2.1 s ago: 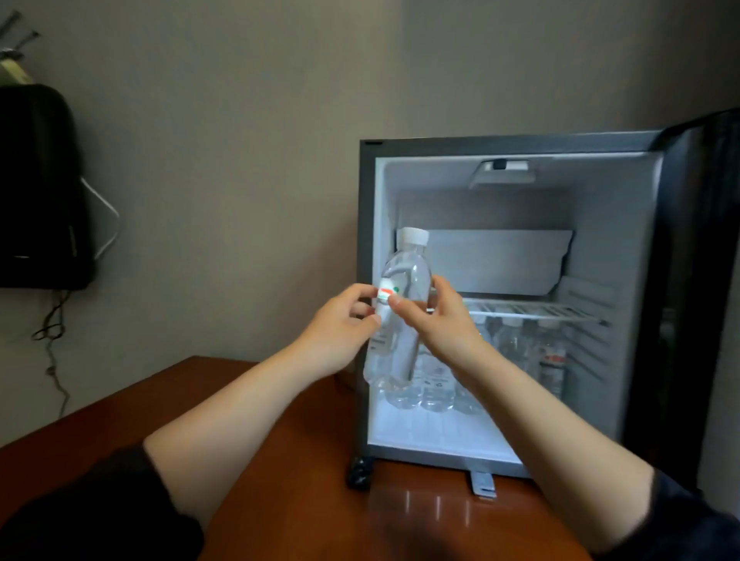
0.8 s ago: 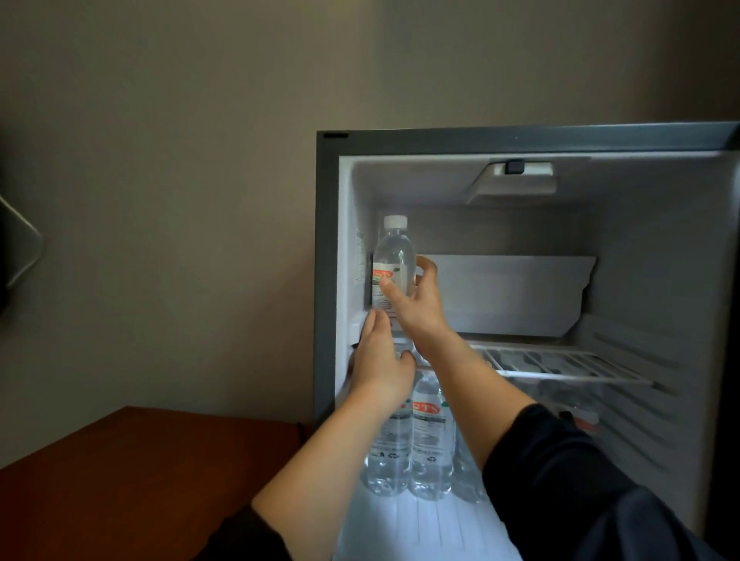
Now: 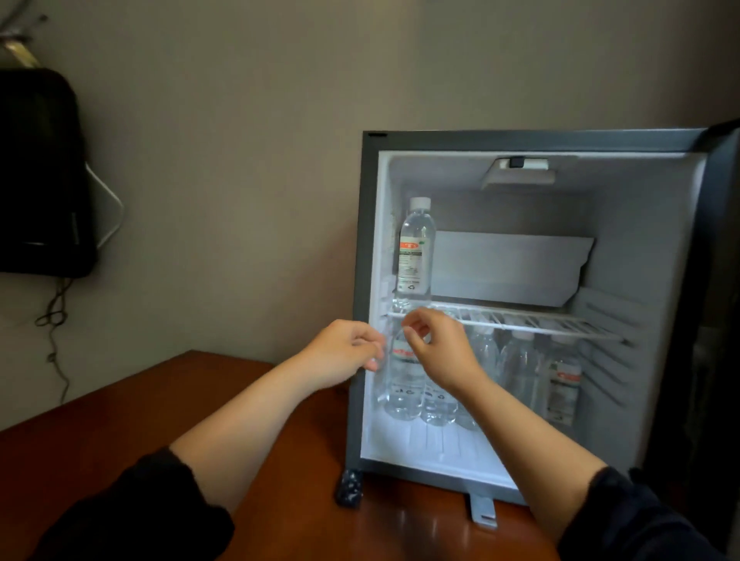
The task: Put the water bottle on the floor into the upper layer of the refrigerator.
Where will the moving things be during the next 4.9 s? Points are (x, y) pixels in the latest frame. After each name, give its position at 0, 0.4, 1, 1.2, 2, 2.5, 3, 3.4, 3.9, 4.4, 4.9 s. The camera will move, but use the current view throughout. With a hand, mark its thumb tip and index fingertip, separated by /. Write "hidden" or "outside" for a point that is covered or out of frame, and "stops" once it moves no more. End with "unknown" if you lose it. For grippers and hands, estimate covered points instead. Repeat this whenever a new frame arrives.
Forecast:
clear water bottle with white cap: hidden hidden outside outside outside outside outside outside outside outside (230, 453)
left hand: (374, 348)/(383, 350) (222, 456)/(230, 457) outside outside unknown
right hand: (408, 329)/(401, 329) (269, 432)/(261, 441) outside outside outside outside outside outside outside outside (208, 431)/(227, 409)

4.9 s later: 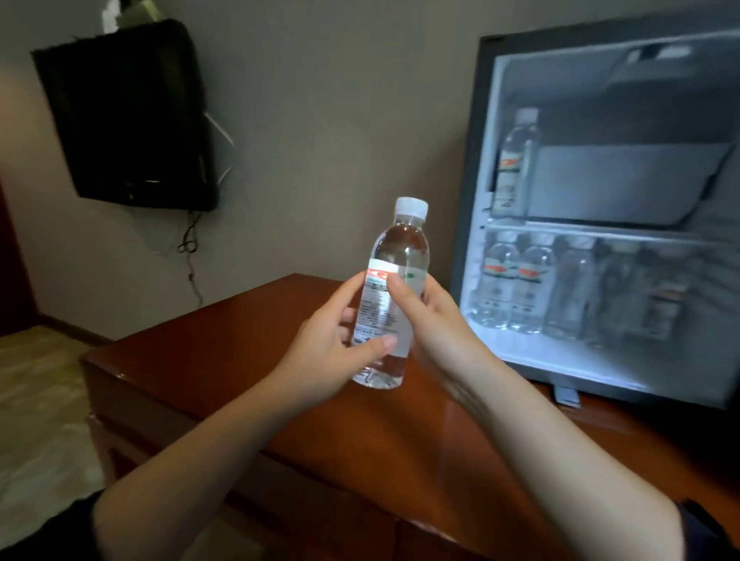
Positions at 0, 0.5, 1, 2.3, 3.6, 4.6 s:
clear water bottle with white cap: (391, 295) (533, 224) (596, 166) (557, 169) hidden hidden
left hand: (393, 339)/(388, 272) (529, 259)/(539, 194) (572, 198)/(570, 162) (540, 246)/(542, 218) (199, 433)/(195, 421) outside
right hand: (379, 275)/(379, 273) (514, 229)/(519, 214) (568, 170)/(591, 159) (541, 190)/(557, 187) (214, 416)/(208, 411) outside

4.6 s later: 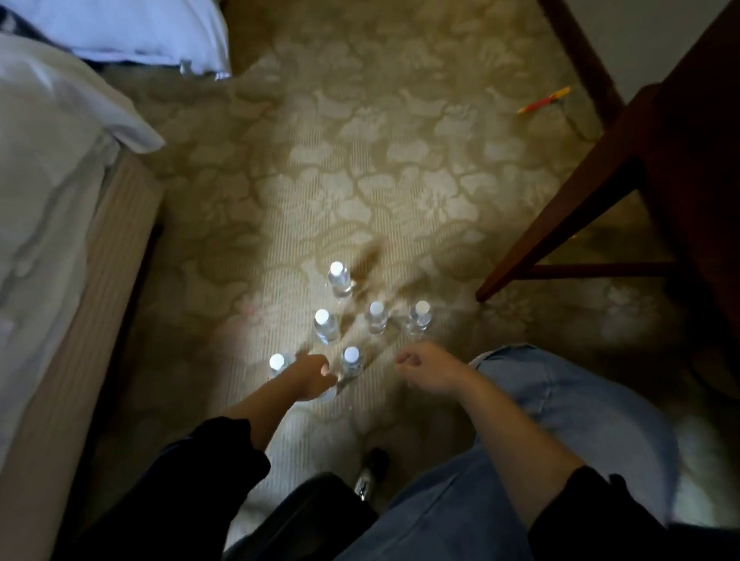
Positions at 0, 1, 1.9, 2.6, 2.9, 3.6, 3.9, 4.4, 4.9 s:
clear water bottle with white cap: (324, 391) (324, 381) (473, 347) hidden hidden hidden hidden hidden hidden
left hand: (336, 376)/(325, 377) (318, 380)/(313, 376) (492, 316)/(497, 312) unknown
right hand: (396, 364)/(393, 366) (402, 355)/(396, 358) (463, 368)/(488, 300) unknown

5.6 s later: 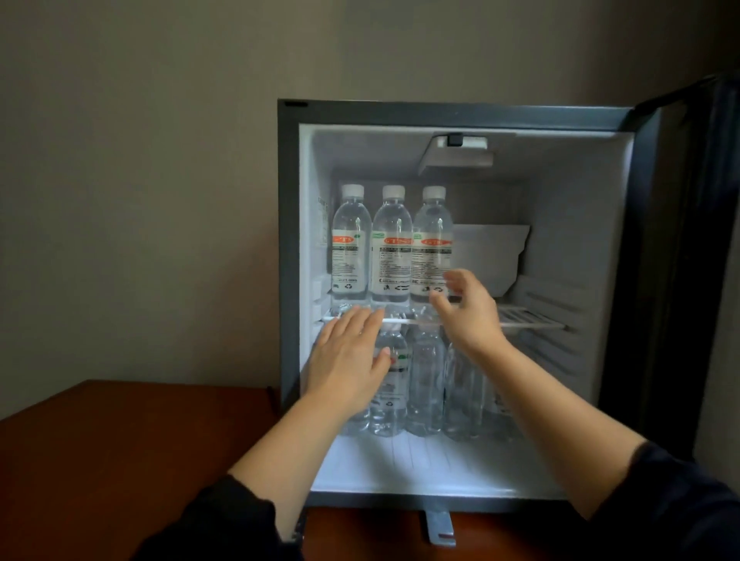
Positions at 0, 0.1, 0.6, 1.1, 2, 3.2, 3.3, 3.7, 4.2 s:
left hand: (388, 341)/(382, 299) (384, 354)/(379, 310) outside/(210, 534) unknown
right hand: (431, 288)/(443, 271) (430, 303)/(430, 296) (289, 484)/(282, 490) outside unknown

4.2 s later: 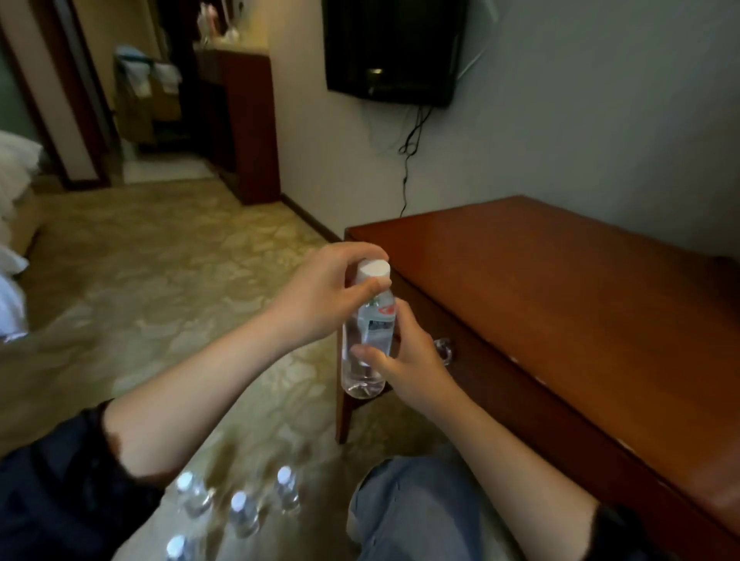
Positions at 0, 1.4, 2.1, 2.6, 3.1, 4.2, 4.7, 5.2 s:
right hand: (349, 342)/(365, 296) outside unknown

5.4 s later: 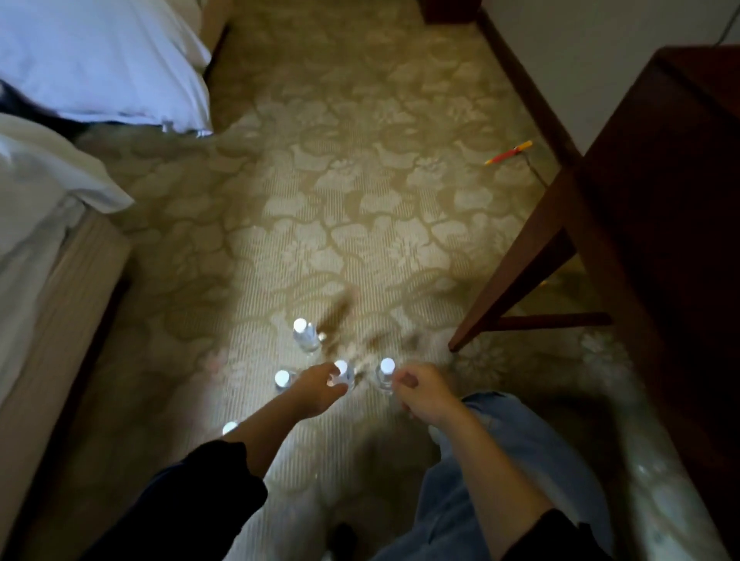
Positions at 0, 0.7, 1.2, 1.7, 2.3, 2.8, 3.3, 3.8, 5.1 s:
clear water bottle with white cap: (386, 374) (394, 370) (402, 366) (463, 329) hidden hidden hidden hidden hidden
left hand: (346, 383)/(339, 374) (403, 378)/(396, 359) (403, 363)/(403, 355) (488, 310)/(485, 306) unknown
right hand: (395, 384)/(391, 391) (430, 358)/(427, 357) (434, 371)/(431, 363) (429, 349)/(453, 303) unknown

